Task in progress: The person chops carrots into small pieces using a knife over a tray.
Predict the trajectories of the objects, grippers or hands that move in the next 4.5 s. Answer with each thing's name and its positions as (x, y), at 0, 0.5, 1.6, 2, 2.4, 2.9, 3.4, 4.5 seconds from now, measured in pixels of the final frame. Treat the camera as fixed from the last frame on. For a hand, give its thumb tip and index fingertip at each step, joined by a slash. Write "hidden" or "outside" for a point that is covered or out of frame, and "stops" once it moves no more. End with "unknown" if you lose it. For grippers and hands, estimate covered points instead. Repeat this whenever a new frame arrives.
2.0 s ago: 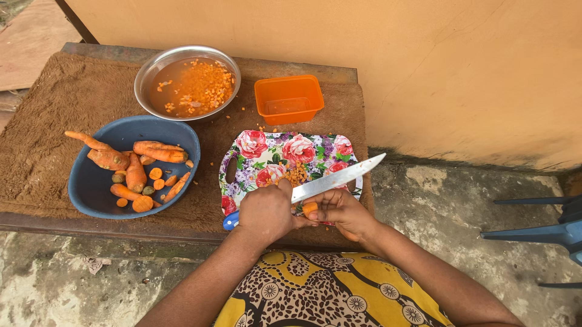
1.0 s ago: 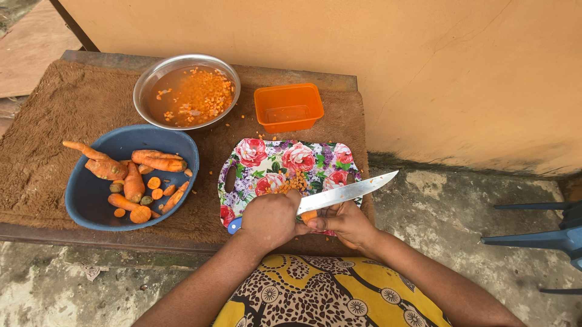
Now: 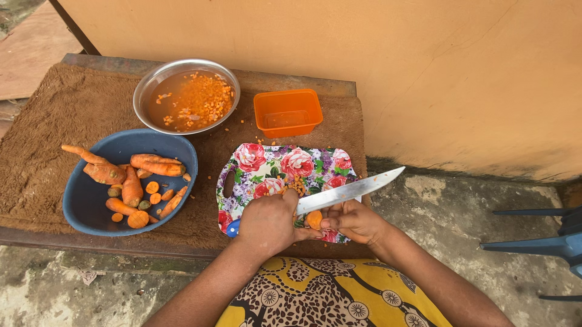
left hand: (320, 240)/(288, 209) (317, 237)/(291, 211) (313, 230)/(286, 208) (321, 236)/(290, 209) (317, 228)/(295, 211) (325, 244)/(292, 208) (321, 234)/(294, 214) (320, 242)/(287, 211)
right hand: (327, 224)/(314, 209) (317, 226)/(313, 217) (311, 222)/(308, 208) (313, 226)/(308, 212) (316, 219)/(316, 202) (318, 226)/(314, 205) (315, 227)/(313, 212) (323, 218)/(308, 209)

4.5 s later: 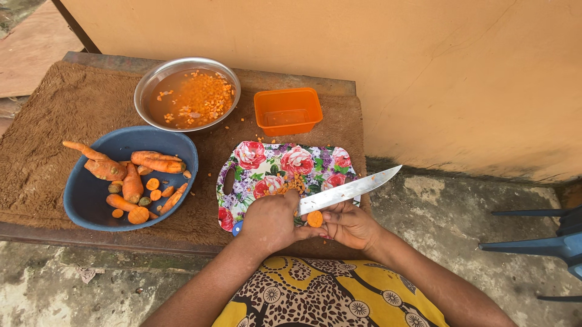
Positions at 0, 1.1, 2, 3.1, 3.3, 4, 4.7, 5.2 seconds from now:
large knife with blue handle: (325, 198) (312, 195) (318, 206) (310, 200) (311, 198) (311, 199) (308, 198) (315, 202)
short carrot stub: (315, 219) (309, 206) (310, 218) (308, 209) (309, 207) (308, 210) (310, 218) (313, 220)
left hand: (323, 238)/(291, 209) (310, 217)/(290, 214) (313, 230)/(291, 229) (309, 217)/(292, 220) (308, 212)/(293, 222) (315, 214)/(294, 222) (320, 233)/(289, 214) (318, 236)/(293, 217)

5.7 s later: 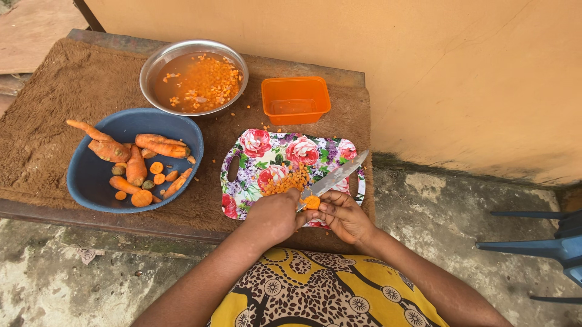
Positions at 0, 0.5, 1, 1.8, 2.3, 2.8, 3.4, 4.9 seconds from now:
short carrot stub: (312, 203) (316, 205) (314, 201) (315, 201) (315, 199) (312, 195) (312, 189) (308, 214)
left hand: (315, 216)/(291, 206) (306, 209)/(292, 209) (312, 211)/(291, 209) (322, 213)/(294, 201) (318, 208)/(296, 200) (320, 202)/(296, 194) (313, 191)/(297, 202) (317, 231)/(293, 202)
right hand: (325, 206)/(317, 198) (327, 206)/(312, 205) (327, 204)/(313, 200) (333, 201)/(325, 197) (327, 202)/(317, 195) (322, 202)/(318, 193) (319, 195)/(319, 187) (321, 213)/(308, 206)

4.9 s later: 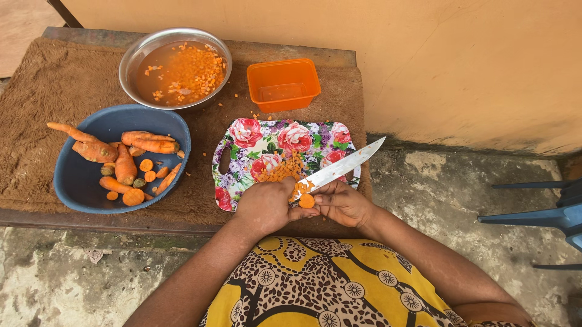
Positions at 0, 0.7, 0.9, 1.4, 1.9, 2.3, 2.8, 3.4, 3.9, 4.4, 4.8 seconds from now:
large knife with blue handle: (314, 182) (311, 174) (309, 179) (309, 180) (308, 174) (315, 169) (313, 175) (314, 174) (308, 170) (299, 166) (288, 183)
short carrot stub: (306, 201) (305, 186) (306, 190) (307, 191) (305, 183) (310, 182) (307, 190) (311, 188) (323, 178) (337, 175) (316, 182)
left hand: (315, 217)/(290, 190) (308, 199)/(287, 197) (307, 205)/(285, 191) (302, 203)/(290, 191) (305, 193)/(293, 197) (318, 192)/(296, 196) (319, 195)/(306, 199) (320, 195)/(295, 190) (321, 202)/(291, 194) (289, 176)/(278, 181) (280, 187)/(269, 182)
right hand: (319, 199)/(306, 193) (320, 189)/(312, 185) (318, 192)/(308, 184) (319, 195)/(310, 183) (315, 191)/(310, 182) (319, 193)/(318, 181) (317, 197)/(320, 188) (316, 195)/(321, 187) (319, 186)/(320, 173) (323, 180)/(323, 176) (312, 194)/(324, 184)

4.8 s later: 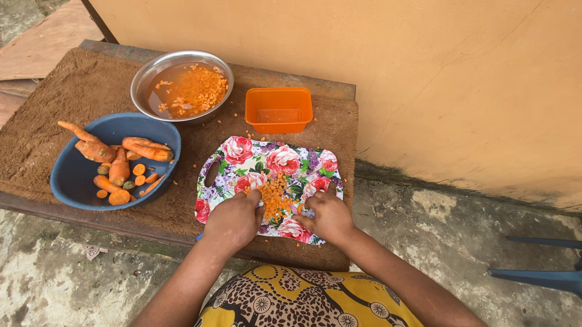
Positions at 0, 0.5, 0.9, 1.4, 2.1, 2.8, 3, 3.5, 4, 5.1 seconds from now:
large knife with blue handle: (271, 205) (270, 212) (272, 214) (273, 212) (270, 213) (270, 212) (268, 207) (255, 191) (195, 150) (68, 181)
short carrot stub: (302, 208) (300, 201) (300, 200) (300, 199) (308, 200) (316, 200) (311, 192) hidden hidden (152, 183)
left hand: (262, 208)/(253, 202) (251, 231)/(263, 208) (237, 246)/(264, 210) (244, 236)/(268, 206) (243, 236)/(270, 207) (261, 236)/(267, 200) (265, 221)/(259, 213) (245, 202)/(235, 216) (185, 191)/(189, 182) (60, 201)/(85, 197)
right hand: (297, 219)/(310, 211) (301, 207)/(306, 203) (301, 206)/(308, 206) (301, 205)/(307, 204) (305, 206)/(311, 206) (301, 204)/(297, 200) (305, 194)/(302, 193) (301, 195)/(297, 186) (285, 203)/(277, 195) (168, 185)/(161, 178)

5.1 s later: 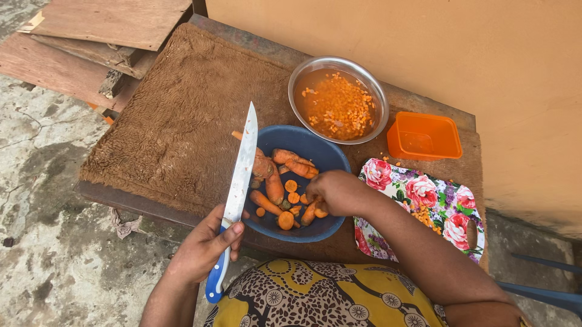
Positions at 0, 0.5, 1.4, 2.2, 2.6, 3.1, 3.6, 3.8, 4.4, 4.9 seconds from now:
large knife with blue handle: (236, 200) (238, 196) (289, 195) (269, 185) (291, 194) (299, 181) (310, 187) (322, 198) (315, 183) (327, 195)
short carrot stub: (321, 212) (319, 205) (310, 217) stops
slender tapered carrot: (309, 213) (315, 195) (344, 160) (310, 188) (323, 195) (320, 186) (326, 177) (325, 173) stops
left hand: (240, 225)/(247, 216) (242, 224)/(248, 215) (281, 232)/(270, 204) (257, 214)/(252, 188) (273, 219)/(277, 193) (276, 208)/(285, 185) (292, 215)/(309, 190) (300, 218)/(314, 192) (301, 215)/(310, 192) (303, 222)/(313, 193)
right hand: (322, 210)/(311, 201) (321, 215)/(319, 200) (348, 162)/(328, 167) (327, 189)/(329, 187) (320, 207)/(304, 176) (320, 205)/(300, 166) (328, 200)/(312, 151) (324, 194)/(311, 149) (320, 194)/(319, 145) (323, 190)/(330, 138)

